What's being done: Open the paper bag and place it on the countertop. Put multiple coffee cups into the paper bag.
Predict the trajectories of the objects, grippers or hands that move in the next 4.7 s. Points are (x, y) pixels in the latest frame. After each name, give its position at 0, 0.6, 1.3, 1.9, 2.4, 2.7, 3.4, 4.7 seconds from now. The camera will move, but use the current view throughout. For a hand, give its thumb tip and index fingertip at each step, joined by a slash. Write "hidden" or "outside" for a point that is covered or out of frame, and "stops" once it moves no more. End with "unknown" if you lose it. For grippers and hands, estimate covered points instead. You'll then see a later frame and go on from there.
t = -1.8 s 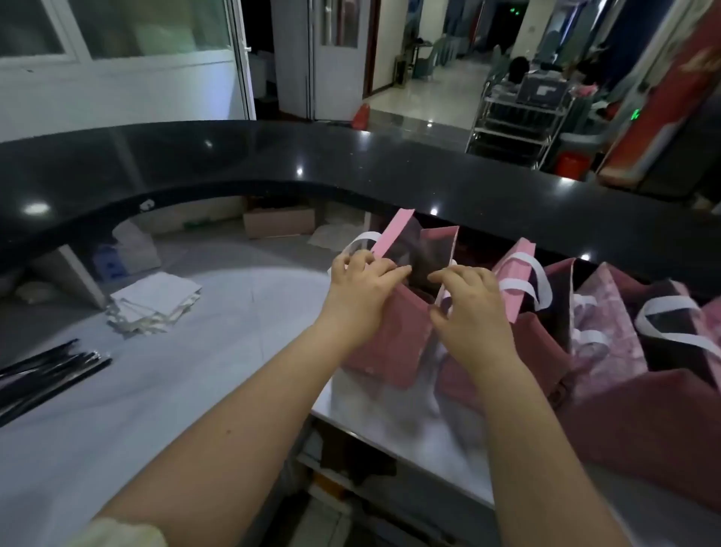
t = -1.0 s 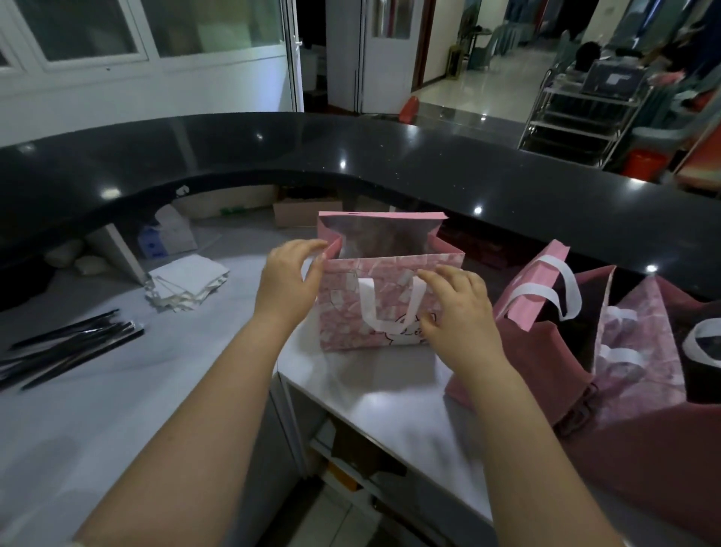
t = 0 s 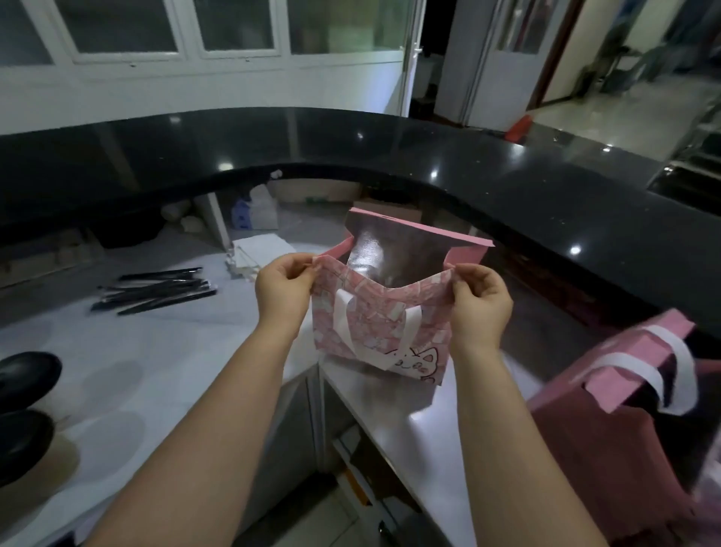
pink patterned bag with white handles: (385, 307) (170, 305) (127, 318) (127, 318) (127, 318) (127, 318) (127, 318) (76, 304)
paper coffee cup with black lid: (22, 449) (22, 449) (22, 449) outside outside outside (108, 420) (128, 282)
left hand: (316, 266)/(320, 261) (58, 320)/(54, 314) (14, 368)/(1, 345) outside outside outside (60, 448)/(36, 421) (83, 347)/(56, 243)
right hand: (455, 281)/(456, 269) (254, 255)/(253, 241) (153, 283)/(127, 270) (21, 500)/outside outside outside (121, 449)/(85, 385) (134, 299)/(117, 256)

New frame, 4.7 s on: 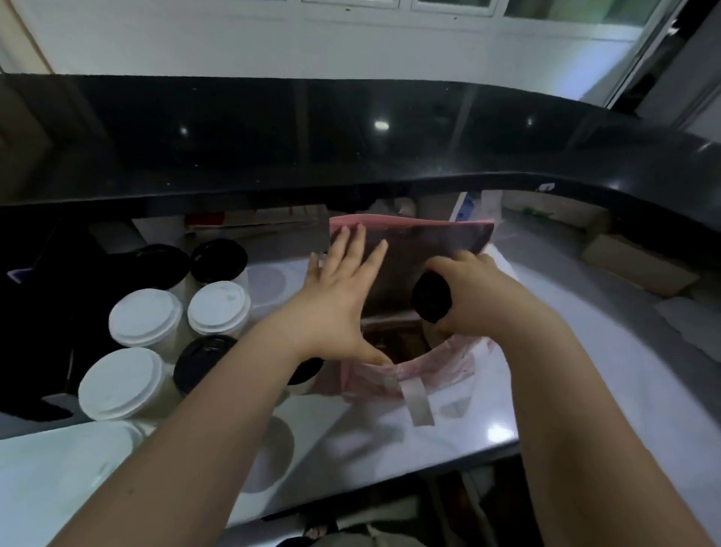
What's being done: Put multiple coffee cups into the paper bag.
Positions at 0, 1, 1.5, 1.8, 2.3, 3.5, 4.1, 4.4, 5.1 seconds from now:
pink patterned bag with white handles: (406, 321) (416, 326) (438, 346) (438, 346) (438, 346) (438, 346) (448, 336) (442, 340) (454, 351)
paper coffee cup with black lid: (434, 300) (451, 345) (463, 374) stops
paper coffee cup with black lid: (304, 374) (304, 374) (304, 374) (304, 374) (274, 373) (484, 228) (528, 264) (492, 279) (479, 329)
left hand: (388, 361)/(384, 237) (386, 371)/(382, 251) (371, 300)/(362, 259) (309, 309)/(302, 278) (212, 396)/(200, 359) (386, 259)/(389, 218) (449, 320)/(442, 234) (444, 349)/(435, 237) (467, 401)/(453, 264)
right hand: (431, 319)/(419, 262) (382, 355)/(371, 297) (401, 288)/(387, 256) (327, 304)/(309, 274) (279, 386)/(256, 338) (473, 255)/(476, 147) (511, 280)/(519, 212) (493, 297)/(467, 238) (476, 333)/(460, 282)

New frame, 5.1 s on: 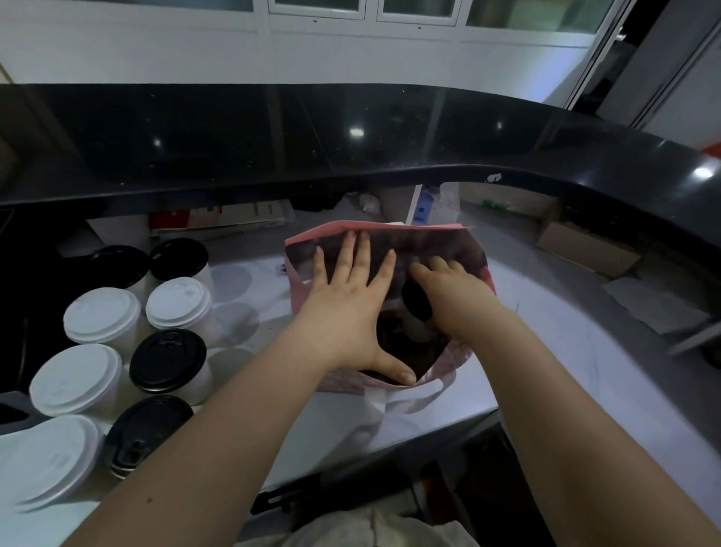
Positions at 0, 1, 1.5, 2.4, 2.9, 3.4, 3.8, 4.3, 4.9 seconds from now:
pink patterned bag with white handles: (389, 321) (393, 335) (387, 326) (386, 327) (377, 311) (373, 311) (361, 327) (358, 324) (355, 331)
paper coffee cup with black lid: (419, 305) (406, 323) (400, 333) stops
left hand: (408, 371)/(392, 245) (407, 370)/(379, 255) (389, 302)/(366, 237) (331, 327)/(322, 287) (290, 303)/(291, 301) (312, 328)/(307, 305) (288, 333)/(283, 317) (306, 314)/(297, 300) (294, 300)/(274, 274)
right hand: (425, 312)/(408, 265) (388, 321)/(384, 289) (386, 317)/(386, 275) (458, 335)/(454, 287) (452, 291)/(472, 296) (445, 292)/(439, 287) (434, 292)/(437, 292) (427, 277)/(430, 285) (414, 280)/(436, 258)

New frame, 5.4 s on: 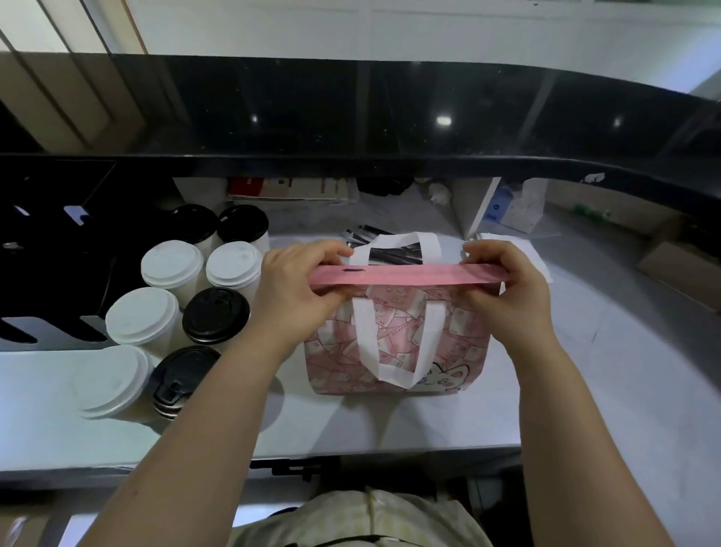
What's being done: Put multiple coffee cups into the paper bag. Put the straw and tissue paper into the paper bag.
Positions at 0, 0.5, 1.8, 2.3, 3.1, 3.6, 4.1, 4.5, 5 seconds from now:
wrapped black straws: hidden hidden (396, 227) (396, 239) (394, 227) (412, 197) (405, 148) (363, 169) (374, 248)
left hand: (365, 290)/(353, 250) (377, 272)/(378, 260) (364, 226)/(378, 218) (377, 235)/(385, 224) (368, 227)/(378, 208) (340, 193)/(352, 172) (326, 178)/(333, 149) (342, 258)/(352, 251) (338, 276)/(340, 188)
right hand: (455, 289)/(465, 253) (453, 256)/(456, 244) (429, 234)/(423, 225) (399, 249)/(401, 238) (419, 227)/(410, 220) (439, 199)/(430, 191) (444, 177)/(432, 152) (391, 221)/(388, 193) (422, 260)/(402, 248)

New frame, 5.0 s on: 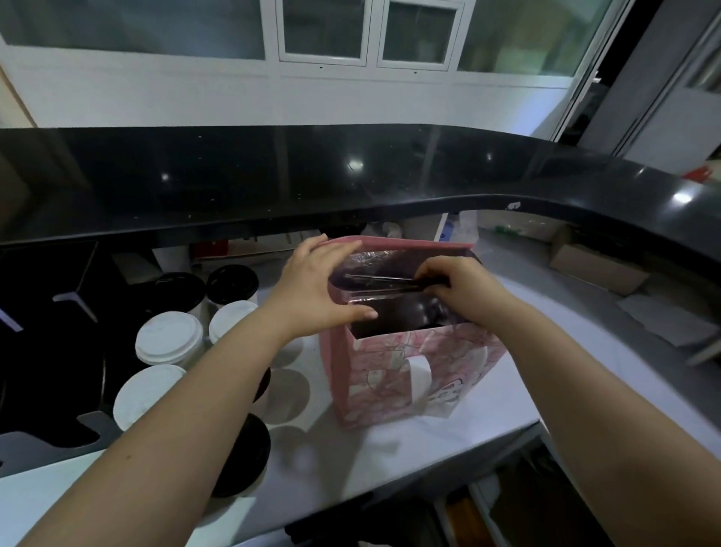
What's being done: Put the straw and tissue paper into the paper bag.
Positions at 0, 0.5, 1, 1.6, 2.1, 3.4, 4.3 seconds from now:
white tissue paper: (470, 272) (470, 272) (470, 272) (470, 272) (461, 282) (456, 274) (500, 219)
left hand: (375, 312)/(358, 238) (393, 264)/(389, 249) (478, 229)/(488, 215) (450, 246)/(459, 242) (445, 272)/(454, 271) (446, 261)/(455, 255) (455, 216)/(459, 205)
right hand: (428, 287)/(411, 280) (443, 263)/(426, 255) (529, 228)/(520, 215) (503, 258)/(494, 255) (466, 272)/(456, 259) (468, 272)/(461, 262) (505, 206)/(504, 202)

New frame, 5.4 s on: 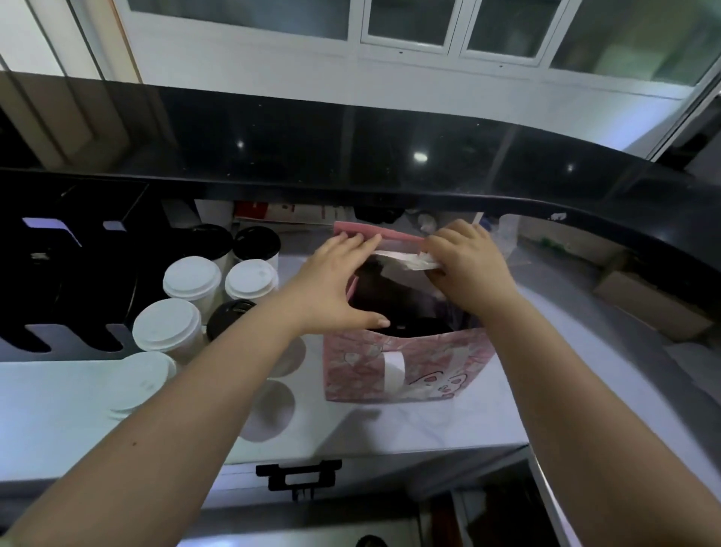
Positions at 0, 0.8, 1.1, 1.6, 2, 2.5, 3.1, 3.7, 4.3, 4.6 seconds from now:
pink patterned bag with white handles: (400, 333) (405, 329) (399, 330) (388, 345) (380, 343) (381, 348) (380, 356) (383, 354) (382, 355) (376, 351)
white tissue paper: (408, 262) (418, 293) (418, 293) hidden hidden hidden hidden hidden hidden hidden
left hand: (388, 319)/(379, 230) (362, 330)/(352, 287) (361, 318)/(364, 303) (364, 318)/(354, 313) (337, 316)/(326, 297) (337, 324)/(307, 296) (324, 334)/(328, 324) (387, 316)/(402, 311) (362, 307)/(365, 307) (329, 306)/(336, 306)
right hand: (432, 275)/(430, 256) (515, 304)/(494, 288) (480, 306)/(474, 297) (466, 306)/(474, 305) (448, 298)/(454, 296) (450, 295)/(468, 273) (461, 317)/(457, 307) (418, 313)/(405, 308) (442, 303)/(431, 306) (466, 301)/(445, 296)

